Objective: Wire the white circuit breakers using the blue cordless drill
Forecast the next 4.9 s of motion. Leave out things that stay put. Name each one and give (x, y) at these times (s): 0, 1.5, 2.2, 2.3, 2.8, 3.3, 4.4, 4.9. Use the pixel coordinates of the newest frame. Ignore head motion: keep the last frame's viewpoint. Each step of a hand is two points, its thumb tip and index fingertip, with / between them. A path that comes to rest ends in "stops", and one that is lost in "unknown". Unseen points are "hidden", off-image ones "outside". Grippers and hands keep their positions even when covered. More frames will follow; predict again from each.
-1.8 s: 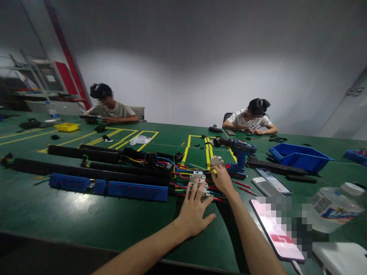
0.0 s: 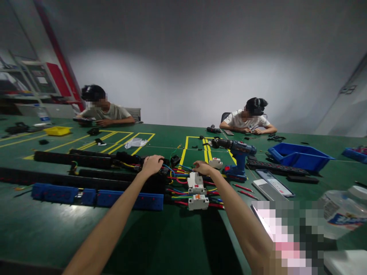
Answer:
black power strip with grey sockets and wires: (100, 155) (100, 155) (100, 155) (100, 155) (100, 155) (100, 156) (100, 153) (119, 155)
left hand: (161, 160)/(164, 159) (188, 187)/(190, 178) (178, 173)/(180, 168) (174, 167)/(175, 164) (164, 164)/(165, 162) (161, 163)/(161, 162) unknown
right hand: (192, 170)/(193, 165) (209, 185)/(205, 185) (212, 173)/(210, 172) (209, 170)/(207, 168) (193, 172)/(195, 169) (190, 156)/(191, 160) (186, 141)/(186, 149) (206, 163)/(203, 166)

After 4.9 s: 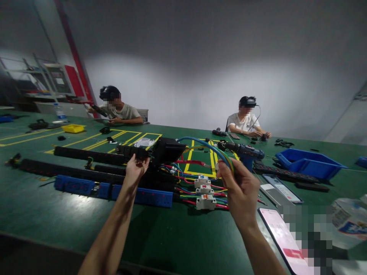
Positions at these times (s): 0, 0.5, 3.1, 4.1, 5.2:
black power strip with grey sockets and wires: (133, 153) (130, 149) (77, 205) (73, 206) (73, 206)
right hand: (220, 163)/(217, 166) (233, 222)/(229, 221) (234, 239)/(233, 242) (223, 235)/(222, 220) (223, 229)/(220, 222)

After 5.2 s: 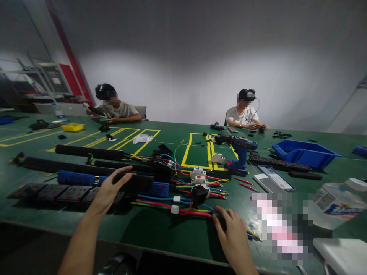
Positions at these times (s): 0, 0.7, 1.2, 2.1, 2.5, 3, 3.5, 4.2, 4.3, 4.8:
left hand: (132, 173)/(131, 167) (130, 164)/(130, 163) (112, 177)/(99, 174) unknown
right hand: (215, 214)/(213, 208) (215, 214)/(213, 208) (217, 211)/(213, 209) (212, 203)/(207, 200) (213, 203)/(210, 203) (213, 203)/(211, 201) (215, 204)/(214, 202) (209, 163)/(206, 161) (206, 164)/(202, 162) (203, 171)/(197, 168)

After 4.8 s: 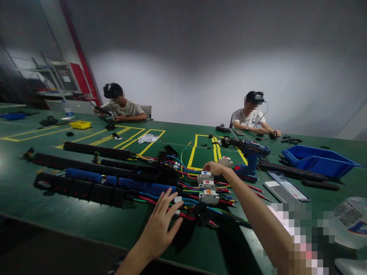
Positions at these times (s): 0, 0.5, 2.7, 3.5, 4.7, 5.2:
black power strip with red switches and wires: (96, 150) (96, 150) (112, 146) (110, 143) stops
left hand: (177, 215)/(184, 201) (177, 215)/(184, 201) (155, 149)/(146, 144) (155, 153)/(152, 153) (182, 153)/(184, 152) (181, 153)/(183, 151)
right hand: (210, 175)/(204, 172) (201, 164)/(202, 163) unknown

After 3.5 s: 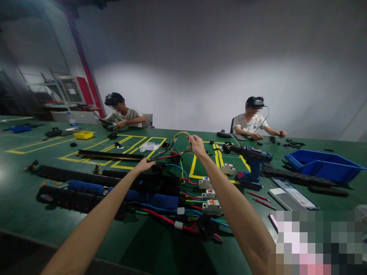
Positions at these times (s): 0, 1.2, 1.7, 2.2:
left hand: (156, 162)/(153, 163) (184, 161)/(185, 161) (183, 161)/(185, 159) (185, 164)/(186, 156)
right hand: (189, 135)/(187, 139) (200, 153)/(200, 154) unknown

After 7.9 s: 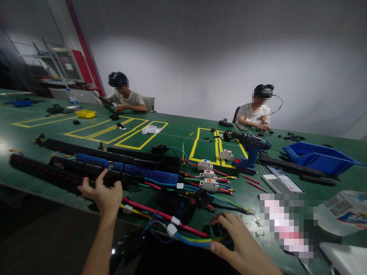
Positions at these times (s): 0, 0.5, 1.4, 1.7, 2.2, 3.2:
right hand: (211, 244)/(212, 226) (199, 243)/(197, 241) (191, 241)/(195, 229) (193, 234)/(195, 225) (194, 232)/(195, 219) (195, 236)/(196, 221)

